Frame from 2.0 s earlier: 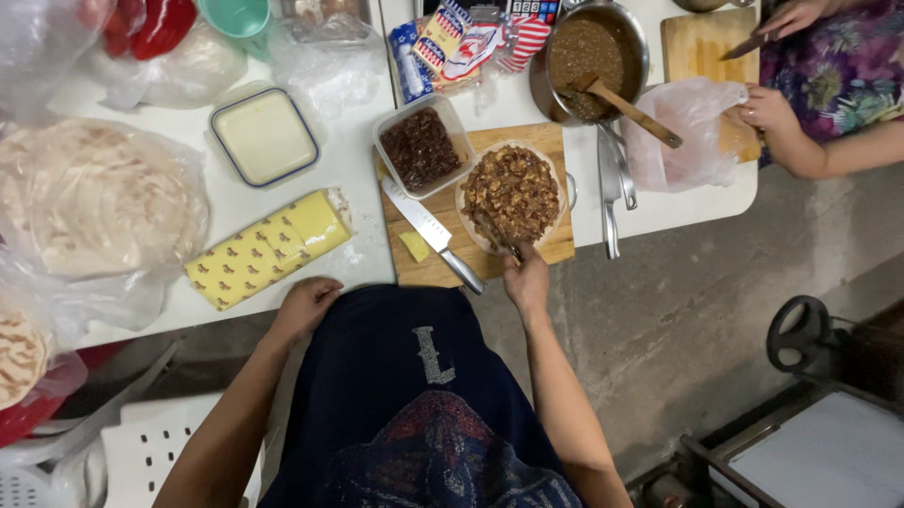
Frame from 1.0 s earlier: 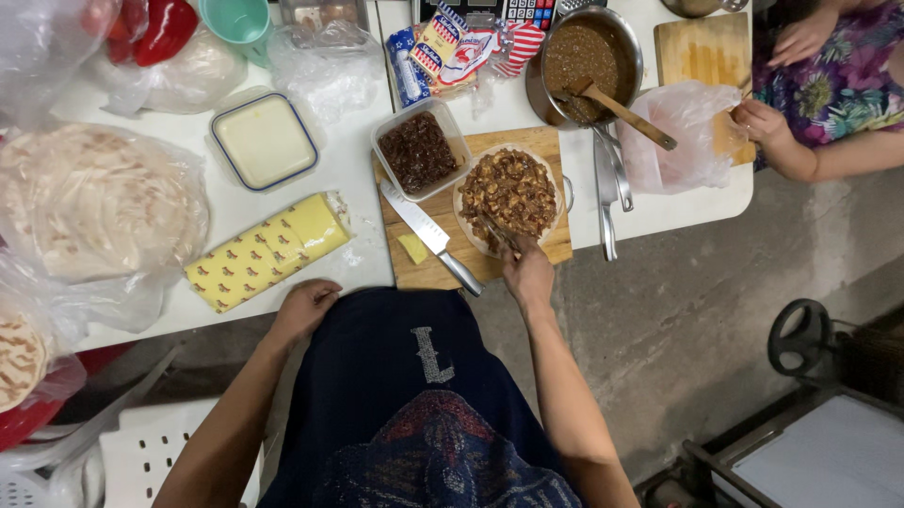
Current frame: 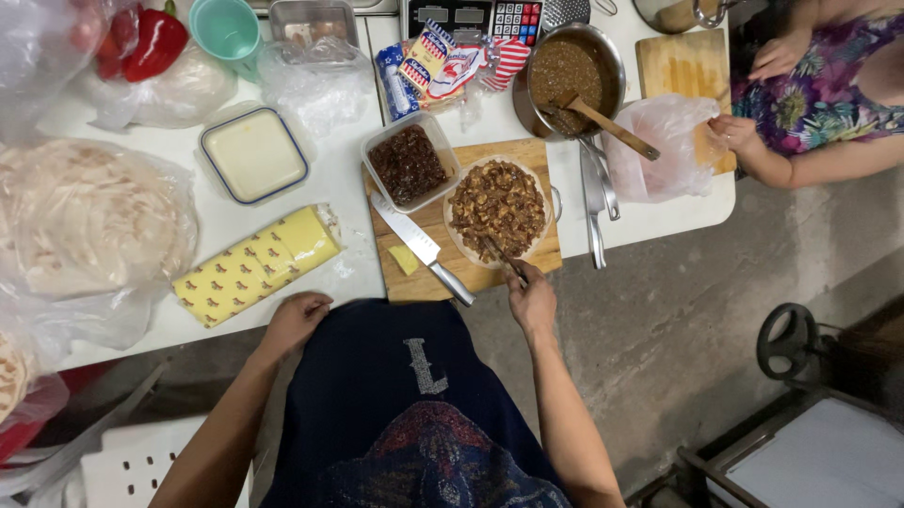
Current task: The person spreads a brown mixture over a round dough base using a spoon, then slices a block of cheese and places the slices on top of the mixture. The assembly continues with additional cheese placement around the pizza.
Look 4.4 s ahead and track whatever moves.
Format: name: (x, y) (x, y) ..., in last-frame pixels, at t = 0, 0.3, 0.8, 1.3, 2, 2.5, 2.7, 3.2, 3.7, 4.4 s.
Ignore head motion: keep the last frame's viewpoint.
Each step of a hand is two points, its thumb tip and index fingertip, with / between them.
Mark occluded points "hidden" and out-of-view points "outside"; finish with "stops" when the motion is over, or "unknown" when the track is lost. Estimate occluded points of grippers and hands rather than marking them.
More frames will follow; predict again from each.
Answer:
small metal tongs: (506, 261) (516, 270) (490, 259) (433, 272) (407, 243) (459, 176) (437, 170) (428, 164) (471, 180) (550, 241)
left hand: (330, 307)/(332, 300) (331, 306)/(333, 298) (313, 305)/(324, 295) (335, 380)/(337, 363) (295, 370)/(300, 365) (284, 345)/(286, 334) (300, 346)/(302, 340) (303, 355)/(303, 345) (302, 340)/(298, 335) (306, 330)/(310, 325)
right hand: (509, 274)/(514, 259) (509, 275)/(514, 259) (496, 276)/(502, 270) (441, 289)/(445, 270) (412, 271)/(421, 258) (468, 198)/(478, 178) (445, 187)/(451, 171) (435, 178)/(437, 163) (490, 204)/(488, 188) (556, 259)/(559, 248)

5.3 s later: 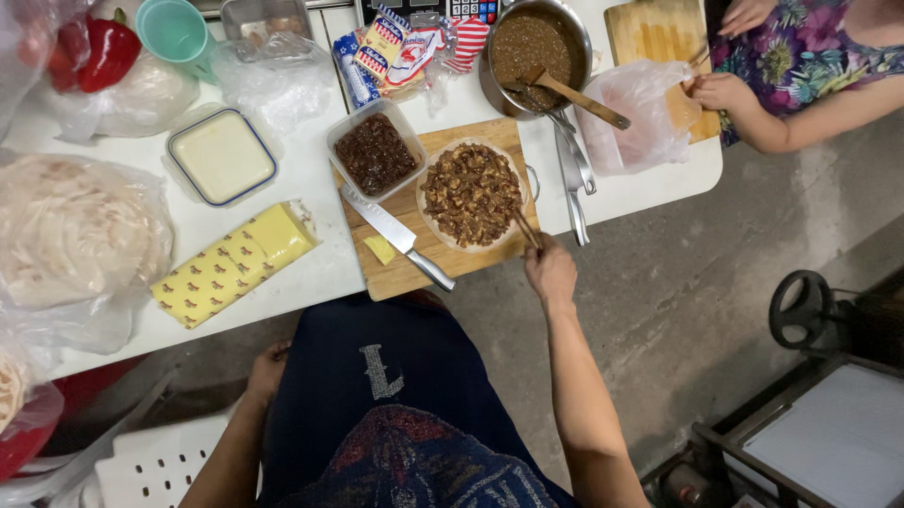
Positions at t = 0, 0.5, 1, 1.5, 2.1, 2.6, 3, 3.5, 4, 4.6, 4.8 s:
small metal tongs: (525, 230) (532, 216) (536, 218) (426, 165) (414, 142) (431, 156) (515, 206) (520, 245) (509, 243) (519, 219) (494, 189)
left hand: (303, 338)/(305, 331) (305, 334)/(308, 328) (306, 337)/(306, 331) (298, 334)/(303, 326) (297, 353)/(298, 350) (295, 335)/(298, 336) (301, 338)/(302, 333) (302, 332)/(308, 328) stops
right hand: (531, 245)/(535, 236) (534, 235)/(539, 222) (538, 234)/(547, 221) (438, 185)/(442, 166) (424, 158)/(430, 150) (445, 173)/(445, 150) (519, 222)/(523, 208) (526, 261)/(530, 250) (518, 260)/(523, 246) (525, 234)/(529, 221) (501, 205)/(505, 190)

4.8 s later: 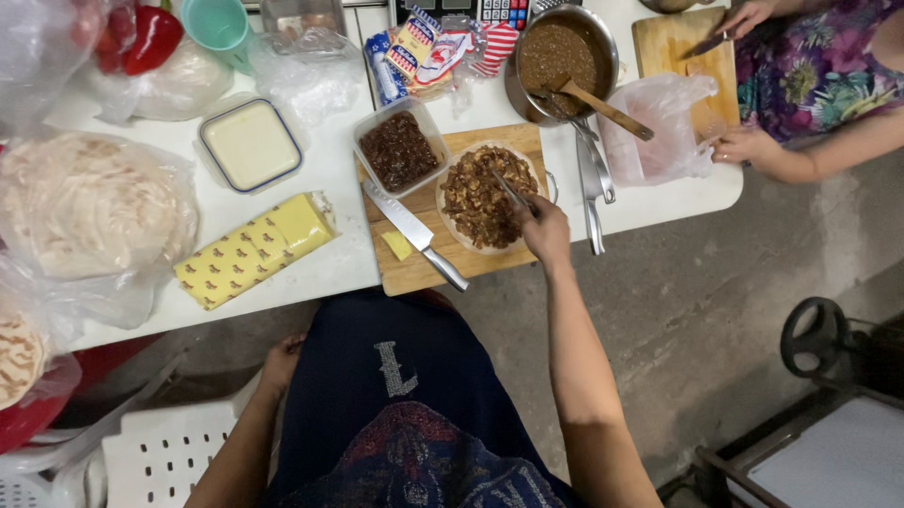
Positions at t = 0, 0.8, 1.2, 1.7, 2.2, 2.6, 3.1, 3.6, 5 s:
small metal tongs: (513, 195) (502, 180) (506, 186) (536, 248) (527, 243) (538, 240) (539, 238) (515, 246) (413, 167)
right hand: (519, 211)/(524, 196) (505, 188)/(512, 171) (509, 188)/(517, 174) (541, 266)/(547, 253) (535, 261)/(539, 249) (543, 257)/(549, 248) (538, 249)/(543, 241) (521, 262)/(526, 250) (434, 206)/(444, 174)

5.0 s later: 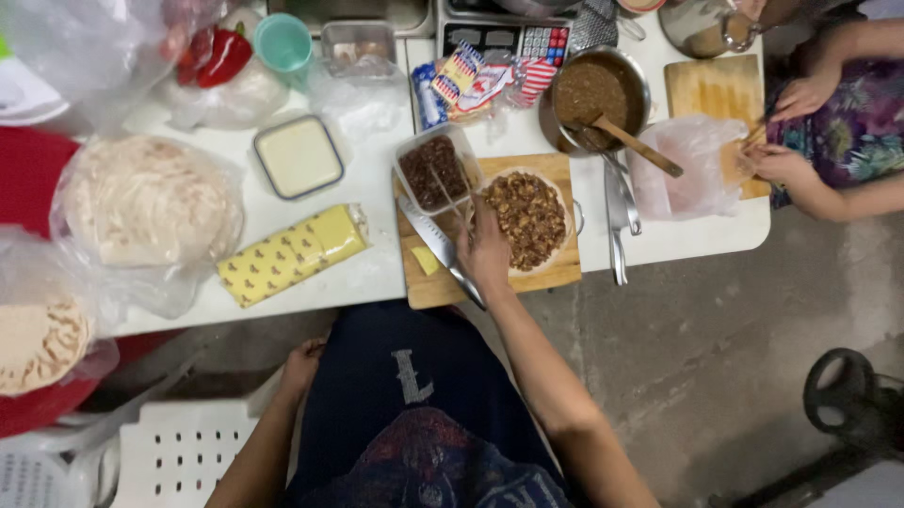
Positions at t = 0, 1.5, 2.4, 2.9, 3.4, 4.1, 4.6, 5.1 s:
small metal tongs: (453, 189) (383, 146) stops
clear plastic tub of dark brown topping: (436, 169) (392, 151) (382, 124) stops
steel chef's knife with dimpled blade: (442, 250) (442, 250) (457, 254) (486, 282) (477, 292) (463, 292) (457, 288) (457, 286)
small yellow cheese block: (425, 260) (425, 260) (425, 260) (419, 267) (422, 266) (448, 251) stops
left hand: (331, 336)/(336, 329) (321, 348)/(322, 341) (390, 298)/(394, 278) (420, 290)/(405, 251) (429, 285)/(413, 246) (430, 291)/(429, 273) (433, 293)/(428, 258) (432, 293)/(428, 259)
right hand: (463, 227)/(476, 198) (438, 150)/(435, 154) (469, 291)/(473, 268) (488, 318)/(491, 306) (481, 321)/(480, 308) (473, 324)/(477, 310) (470, 317)/(473, 301) (468, 316)/(472, 301)

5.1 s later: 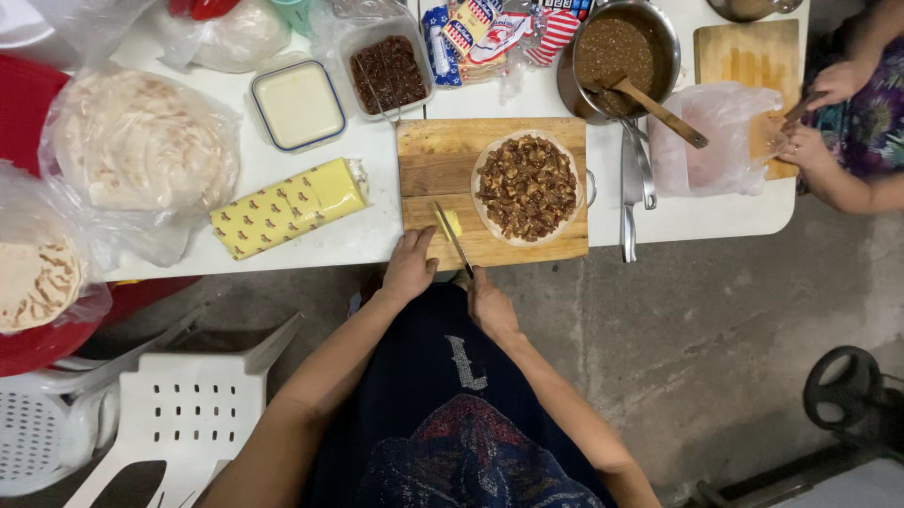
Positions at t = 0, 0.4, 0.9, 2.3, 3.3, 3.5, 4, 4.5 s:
steel chef's knife with dimpled blade: (460, 254) (461, 255) (460, 255) (455, 250) (523, 280) (522, 288) (448, 268) (440, 268)
thin yellow cheese slice: hidden hidden hidden (436, 227) (481, 196) (487, 198) (418, 230) (423, 241)
left hand: (435, 261)/(433, 225) (436, 262)/(435, 225) (434, 262)/(434, 225) (433, 244)/(428, 214) (475, 198)/(471, 190) (476, 199)/(475, 188) (410, 238)/(404, 225) (411, 258)/(410, 245)
right hand: (470, 287)/(475, 272) (472, 287)/(477, 272) (472, 287)/(476, 275) (460, 270)/(462, 264) (517, 301)/(520, 301) (514, 313)/(519, 316) (462, 304)/(468, 300) (447, 298)/(457, 291)

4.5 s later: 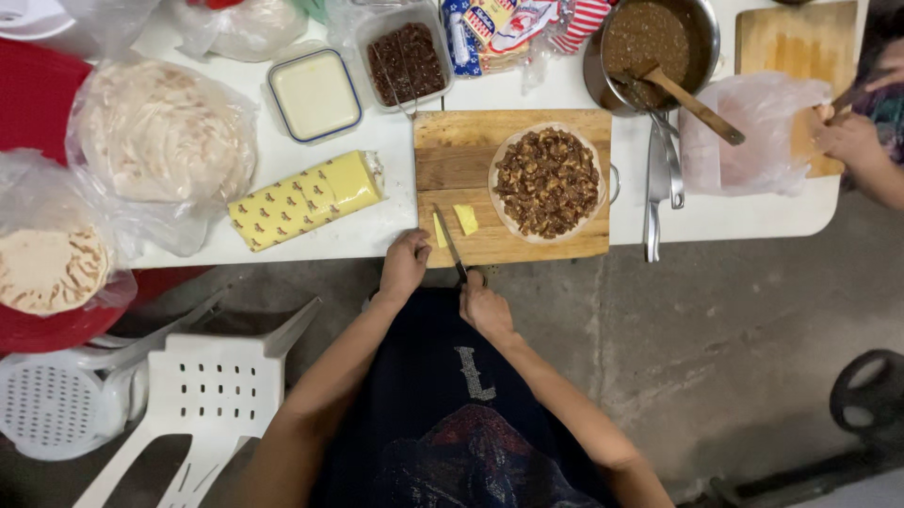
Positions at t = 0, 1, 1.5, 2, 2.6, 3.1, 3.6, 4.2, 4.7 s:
steel chef's knife with dimpled blade: (456, 258) (453, 267) (456, 261) (459, 264) (452, 275) (505, 282) (531, 308) (504, 286) (477, 279)
thin yellow cheese slice: (438, 231) (438, 231) (438, 231) (438, 231) (419, 233) (461, 207) (494, 185) stops
left hand: (428, 248)/(426, 234) (435, 244)/(435, 237) (430, 231)/(428, 215) (420, 232)/(418, 210) (417, 228)/(409, 216) (451, 211)/(444, 188) (480, 177)/(472, 147) (449, 176)/(445, 163) (434, 239)/(427, 205)
right hand: (463, 288)/(473, 282) (457, 304)/(464, 294) (466, 291)/(472, 283) (470, 293)/(475, 285) (464, 298)/(463, 292) (508, 315)/(507, 309) (529, 336)/(525, 334) (508, 316)/(509, 315) (491, 298)/(495, 288)

